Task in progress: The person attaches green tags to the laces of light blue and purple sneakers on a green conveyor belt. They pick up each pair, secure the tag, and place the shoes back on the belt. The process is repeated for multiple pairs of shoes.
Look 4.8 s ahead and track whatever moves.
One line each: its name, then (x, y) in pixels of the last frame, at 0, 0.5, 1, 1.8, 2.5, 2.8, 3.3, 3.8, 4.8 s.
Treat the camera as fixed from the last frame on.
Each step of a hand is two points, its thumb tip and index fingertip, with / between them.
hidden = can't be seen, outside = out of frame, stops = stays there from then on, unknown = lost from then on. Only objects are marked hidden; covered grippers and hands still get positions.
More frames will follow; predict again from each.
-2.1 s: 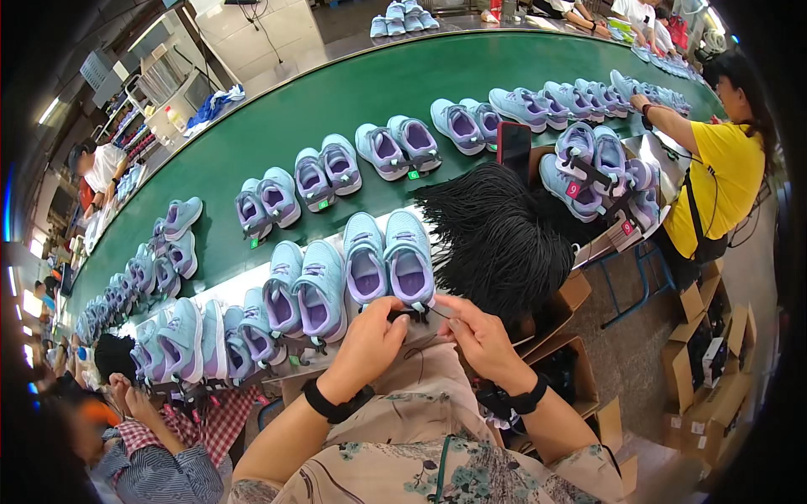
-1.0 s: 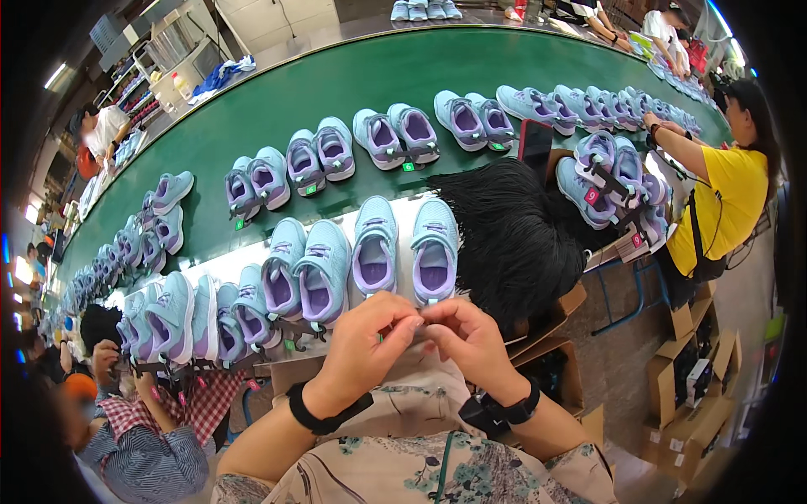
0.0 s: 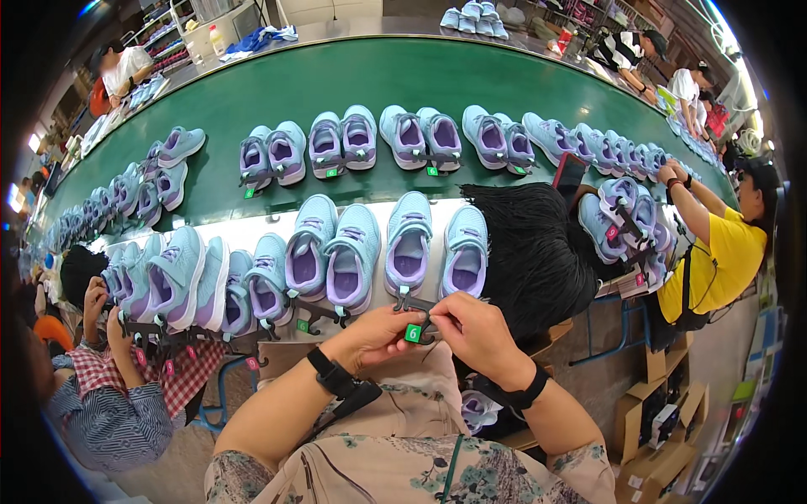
thin black cord: (426, 321) (402, 320) (416, 298) (404, 292) (354, 293) (333, 279) (403, 335) (411, 316) (446, 314)
left hand: (419, 313)/(424, 321) (396, 301)/(393, 293) (399, 304)/(395, 294) (395, 295)/(394, 296) (260, 270)/(265, 283) (153, 260)/(160, 266) (379, 322)/(374, 345) (394, 316)/(388, 326) (427, 301)/(423, 276)
right hand: (438, 320)/(441, 316) (408, 353)/(406, 348) (435, 298)/(437, 298) (420, 292)/(422, 290) (429, 344)/(422, 349) (447, 323)/(437, 339) (430, 352)/(421, 327) (430, 328)/(432, 336) (493, 307)/(493, 305)

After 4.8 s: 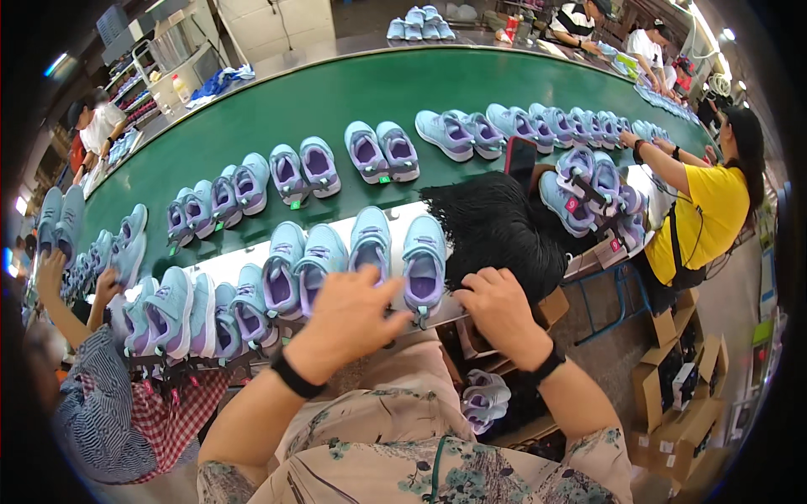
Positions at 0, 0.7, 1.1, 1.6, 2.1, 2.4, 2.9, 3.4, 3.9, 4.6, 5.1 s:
light blue and purple sneaker pair on hanger: (397, 258) (294, 162) (212, 146) (204, 178) stops
light blue and purple sneaker pair on hanger: (240, 189) (240, 189) (240, 189) (221, 193) (241, 139) (410, 220) (414, 255) (412, 253) (413, 251) (406, 258) (404, 257)
thin black cord: hidden hidden (425, 302) (423, 258) (364, 285) (411, 322) (454, 302) (440, 302) (427, 312) (406, 328) (385, 323)
left hand: (399, 313)/(390, 288) (290, 168)/(299, 174) (208, 155)/(205, 146) (222, 217)/(219, 215) (213, 139)/(221, 144) (402, 255)/(388, 237) (418, 326)/(412, 305) (411, 310)/(411, 302) (415, 313)/(416, 310) (375, 334)/(388, 332) (382, 330)/(382, 336)
right hand: (469, 306)/(469, 304) (459, 305)/(459, 302) (393, 337)/(394, 334) (441, 249)/(444, 250) (354, 316)/(351, 310) (326, 447)/(321, 441) (471, 319)/(464, 293) (457, 313)/(451, 281) (432, 318)/(432, 296) (425, 331)/(427, 324) (405, 335)/(404, 327)

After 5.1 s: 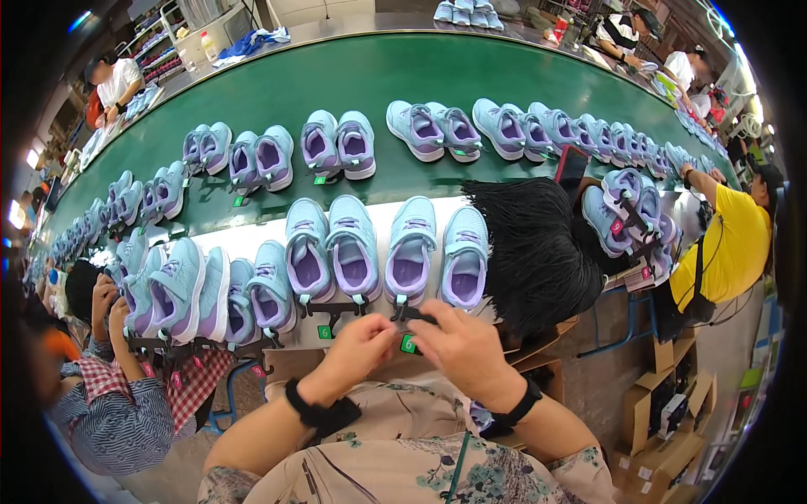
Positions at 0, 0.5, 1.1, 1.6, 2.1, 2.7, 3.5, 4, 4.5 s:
light blue and purple sneaker pair on hanger: (436, 256) (439, 249) (437, 249) (437, 260) (437, 260) (437, 260) (437, 260) (444, 269) (359, 154)
thin black cord: (403, 325) (416, 298) (400, 301) (356, 303) (389, 311) (437, 345) (453, 341) (455, 340) hidden
left hand: (398, 331)/(397, 338) (397, 306)/(391, 299) (393, 301)/(393, 303) (281, 286)/(277, 291) (288, 341)/(297, 343) (439, 350)/(429, 355) (452, 350)/(442, 350) (445, 289)/(428, 272) (344, 160)/(331, 133)
right hand: (425, 341)/(426, 332) (433, 302)/(439, 302) (420, 308)/(421, 305) (447, 340)/(444, 340) (460, 320)/(451, 332) (440, 377)/(431, 358) (475, 362)/(449, 344) (500, 330)/(498, 318) (464, 334)/(464, 333)

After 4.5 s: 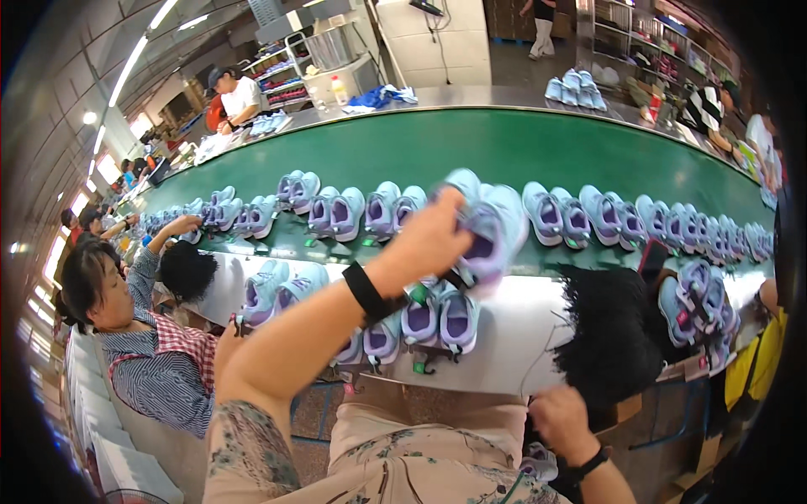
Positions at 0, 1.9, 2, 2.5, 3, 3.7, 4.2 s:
light blue and purple sneaker pair on hanger: (482, 231) (452, 213) stops
light blue and purple sneaker pair on hanger: (335, 213) (545, 332) (545, 332) (545, 335) (545, 335) (538, 333) (536, 332)
thin black cord: (540, 357) (563, 398) (565, 395) (571, 405) (534, 405) (546, 389) (539, 386)
left hand: (466, 233)/(457, 206) (532, 391)/(552, 369) (539, 405)/(562, 382) (529, 412)/(538, 402) (518, 401)/(531, 387) (518, 384)/(521, 371) (524, 378)/(523, 377)
right hand: (535, 411)/(536, 410) (576, 400)/(577, 389) (580, 401)/(581, 388) (597, 420)/(605, 401) (542, 413)/(540, 405) (562, 398)/(560, 397) (545, 393)/(543, 386)

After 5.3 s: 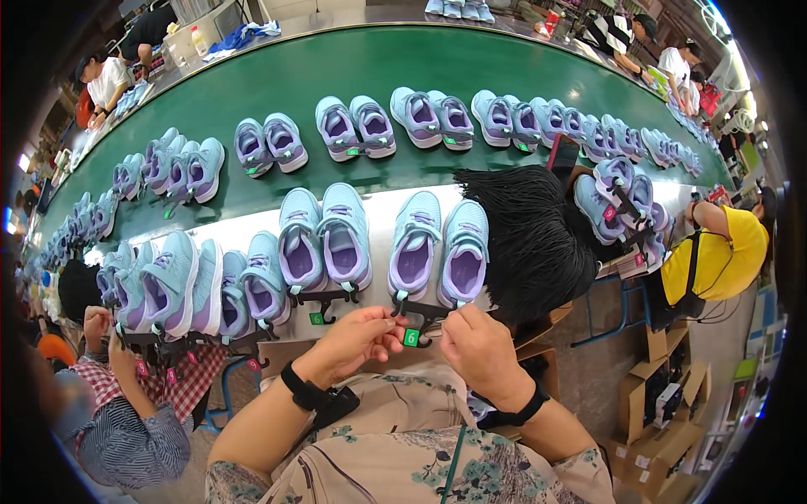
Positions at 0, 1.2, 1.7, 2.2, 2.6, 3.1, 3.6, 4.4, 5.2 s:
light blue and purple sneaker pair on hanger: (439, 249) (439, 248) (439, 245) (439, 244) (439, 251) (439, 251) (439, 251) (440, 247) (210, 117)
thin black cord: (426, 324) (416, 299) (402, 296) (374, 336) (440, 315) (443, 363) (445, 329) hidden hidden
left hand: (392, 322)/(405, 321) (396, 305)/(393, 294) (397, 296)/(394, 297) (262, 498)/(277, 500) (430, 342)/(432, 345) (437, 383)/(426, 387) (432, 343)/(425, 346) (468, 305)/(449, 286) (211, 155)/(207, 145)
right hand: (447, 335)/(453, 332) (438, 303)/(440, 302) (416, 297)/(422, 296) (411, 288)/(405, 279) (468, 314)/(462, 303) (454, 404)/(448, 390) (458, 340)/(449, 342) (495, 287)/(493, 286) (440, 313)/(437, 308)

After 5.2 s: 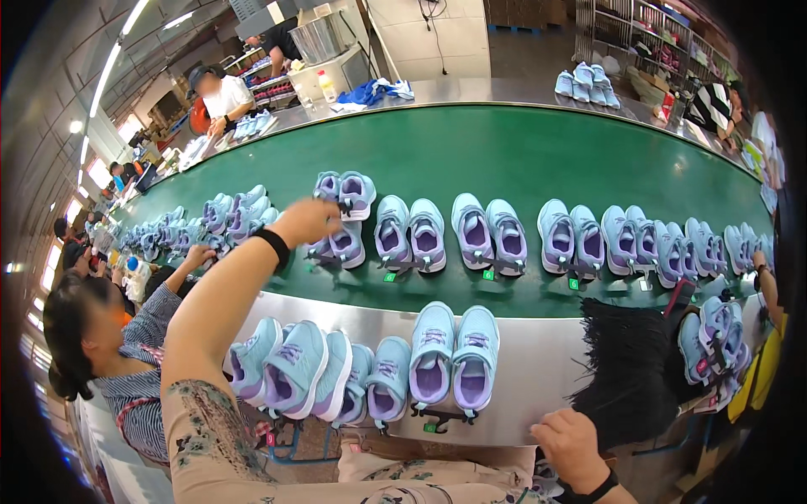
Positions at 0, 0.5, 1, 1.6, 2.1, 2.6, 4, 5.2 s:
light blue and purple sneaker pair on hanger: (344, 194) (337, 229) stops
light blue and purple sneaker pair on hanger: (337, 244) (307, 255) (592, 351) (569, 392) (566, 386) (566, 386) (559, 385) (557, 387)
thin black cord: (574, 388) (542, 422) (563, 446) (563, 439) (550, 431) (544, 430) (520, 442) (503, 441)
left hand: (339, 227)/(335, 213) (305, 256)/(296, 260) (532, 361)/(519, 339) (530, 438)/(534, 419) (536, 430)/(538, 421) (538, 431)/(536, 427) (488, 442)/(498, 435) (495, 421)/(495, 411)
right hand: (536, 441)/(535, 437) (487, 465)/(483, 465) (568, 451)/(565, 448) (567, 444)/(571, 440) (555, 435)/(554, 432) (547, 432)/(545, 429) (537, 448)/(539, 445) (494, 479)/(494, 478)

